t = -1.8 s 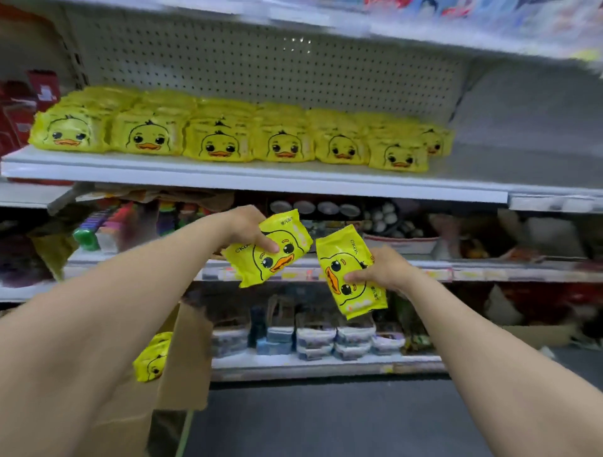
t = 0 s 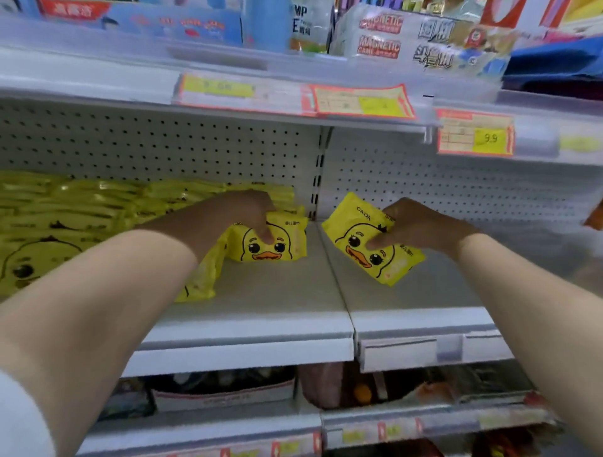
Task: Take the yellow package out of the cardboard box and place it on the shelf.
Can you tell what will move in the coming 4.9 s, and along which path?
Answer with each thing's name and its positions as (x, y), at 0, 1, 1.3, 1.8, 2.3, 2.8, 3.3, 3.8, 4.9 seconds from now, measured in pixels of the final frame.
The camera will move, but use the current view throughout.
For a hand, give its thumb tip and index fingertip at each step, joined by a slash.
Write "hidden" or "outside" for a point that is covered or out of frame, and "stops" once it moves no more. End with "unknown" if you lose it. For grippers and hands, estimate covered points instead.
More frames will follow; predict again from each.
yellow duck wipes pack: (371, 240) (315, 237) (298, 224) (293, 216) (288, 224) (276, 241) (273, 246) (274, 250) hidden
left hand: (275, 241)/(268, 218) (306, 222)/(306, 201) (285, 205)/(283, 188) (276, 192)/(274, 185) (270, 198)/(266, 195) (279, 233)/(281, 214) (276, 238)/(275, 223) (271, 236)/(264, 206) unknown
right hand: (369, 250)/(372, 240) (311, 242)/(313, 223) (324, 220)/(331, 202) (322, 213)/(326, 200) (323, 213)/(325, 210) (306, 221)/(308, 214) (286, 254)/(289, 205) (282, 234)/(298, 193) outside

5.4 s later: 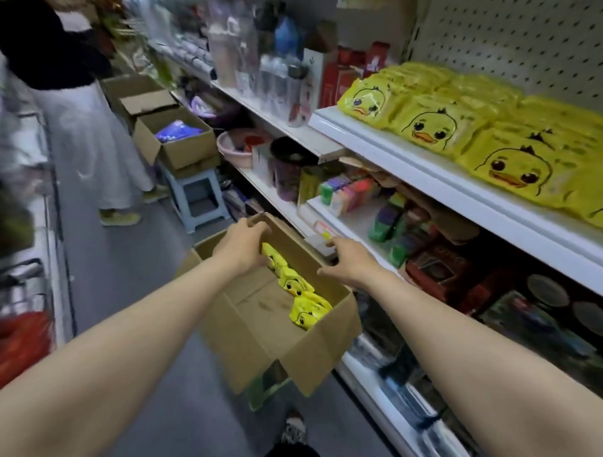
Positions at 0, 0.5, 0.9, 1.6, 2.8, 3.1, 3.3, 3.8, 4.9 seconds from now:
yellow duck wipes pack: (273, 257) (273, 257) (273, 257) (273, 265) (276, 260) (340, 319) (432, 363) outside outside
yellow duck wipes pack: (294, 283) (294, 283) (294, 283) (286, 288) (306, 303) (402, 397) outside outside hidden
left hand: (271, 261)/(270, 230) (272, 258)/(272, 244) (271, 260)/(271, 249) (268, 259)/(275, 257) (286, 254)/(280, 256) (341, 332)/(348, 318) (439, 387)/(438, 367) outside outside
right hand: (314, 272)/(328, 245) (307, 284)/(316, 276) (295, 285)/(306, 279) (291, 293)/(296, 293) (302, 302)/(310, 302) (393, 398)/(406, 399) outside outside unknown

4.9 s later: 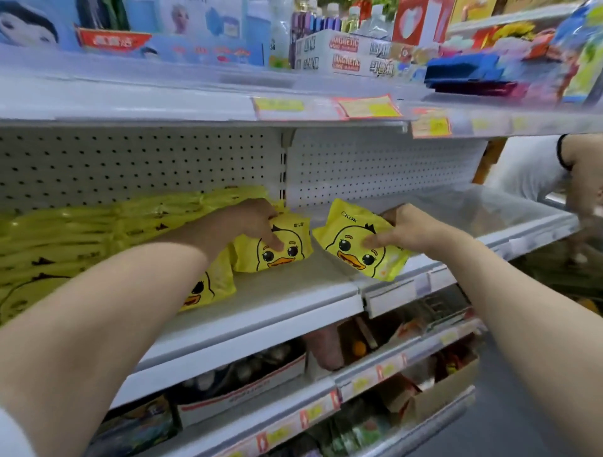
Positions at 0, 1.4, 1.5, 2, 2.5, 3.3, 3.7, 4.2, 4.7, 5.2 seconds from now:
yellow duck wipes pack: (361, 241) (284, 262) stops
left hand: (285, 250)/(276, 231) (271, 260)/(265, 241) (270, 261)/(263, 242) (272, 262)/(258, 230) (217, 265)/(189, 225) unknown
right hand: (364, 247)/(367, 238) (291, 258)/(288, 239) (292, 255)/(289, 236) (291, 254)/(290, 231) (253, 245)/(248, 210) unknown

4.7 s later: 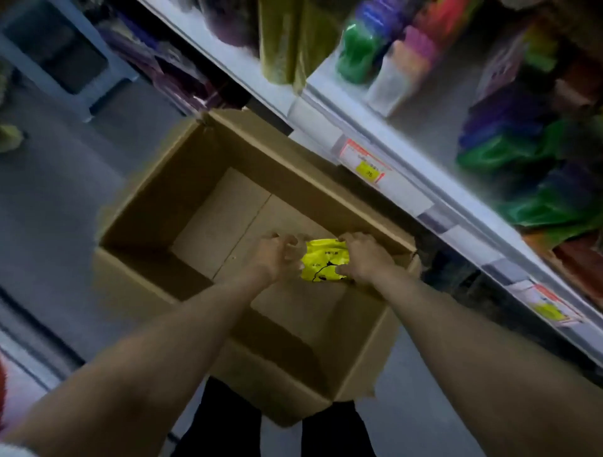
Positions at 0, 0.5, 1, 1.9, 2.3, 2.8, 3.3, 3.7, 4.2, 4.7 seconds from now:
yellow duck wipes pack: (327, 247) (314, 271) (306, 259) (330, 255) (349, 256) (508, 353) outside hidden hidden hidden
yellow duck wipes pack: (324, 266) (324, 266) (324, 266) (289, 304) (274, 287) (409, 383) outside hidden hidden hidden
left hand: (304, 268)/(294, 243) (278, 265)/(271, 244) (284, 274)/(273, 258) (287, 311)/(286, 284) (271, 286)/(274, 273) (427, 387)/(415, 377) outside unknown
right hand: (334, 269)/(342, 239) (317, 265)/(324, 257) (308, 275)/(321, 250) (324, 263)/(338, 257) (339, 269)/(357, 265) (500, 381)/(515, 362) outside unknown

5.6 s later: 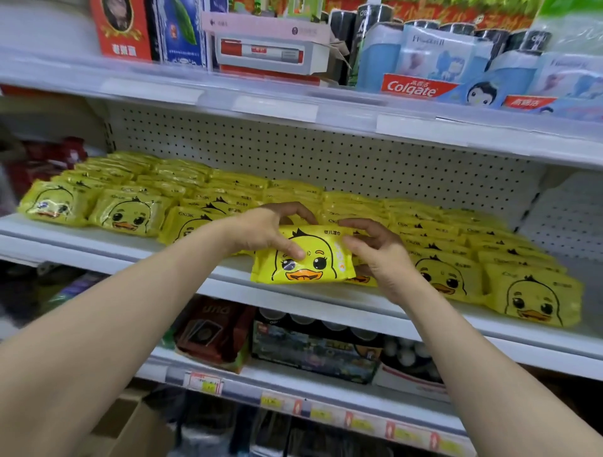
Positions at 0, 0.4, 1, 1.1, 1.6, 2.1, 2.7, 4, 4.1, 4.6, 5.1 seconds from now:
yellow duck wipes pack: (303, 255) (295, 285) (274, 249) (273, 247) (275, 245) (276, 250) (276, 248) hidden hidden hidden hidden
yellow duck wipes pack: (55, 203) (55, 203) (55, 203) (55, 203) (55, 203) (55, 203) (55, 203) (55, 203) (55, 203) (59, 204) (70, 200)
left hand: (309, 257)/(317, 225) (296, 285)/(306, 260) (273, 255)/(287, 210) (272, 259)/(288, 214) (277, 255)/(287, 221) (273, 262)/(284, 225) (263, 267)/(284, 220) (38, 249)/(42, 193) (28, 232)/(34, 181) (44, 218)/(68, 166) (54, 219)/(74, 160)
right hand: (342, 239)/(339, 227) (324, 273)/(326, 260) (304, 232)/(310, 229) (302, 230)/(306, 225) (283, 256)/(296, 215) (284, 261)/(298, 223) (282, 259)/(301, 220) (106, 251)/(130, 201) (96, 238)/(122, 191) (53, 212)/(82, 174) (62, 216)/(82, 166)

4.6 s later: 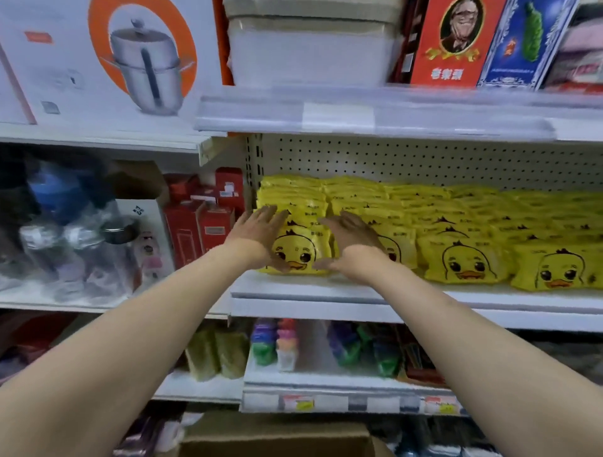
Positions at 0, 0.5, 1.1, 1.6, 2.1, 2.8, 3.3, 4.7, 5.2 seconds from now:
yellow duck wipes pack: (294, 251) (290, 243) (292, 234) (293, 230) (293, 229) (288, 226) stops
yellow duck wipes pack: (384, 248) (384, 248) (384, 248) (384, 248) (384, 248) (378, 249) (374, 245) (368, 231) (369, 229)
left hand: (289, 270)/(286, 206) (284, 267)/(281, 198) (285, 256)/(282, 189) (282, 247)/(280, 185) (282, 251)/(282, 186) (372, 268)/(368, 198) (368, 269)/(362, 199) (360, 249)/(353, 186) (368, 247)/(361, 185)
right hand: (312, 263)/(318, 215) (294, 263)/(297, 203) (302, 254)/(306, 192) (300, 247)/(301, 190) (314, 248)/(301, 191) (386, 270)/(382, 204) (385, 266)/(380, 204) (377, 248)/(380, 184) (372, 246)/(379, 186)

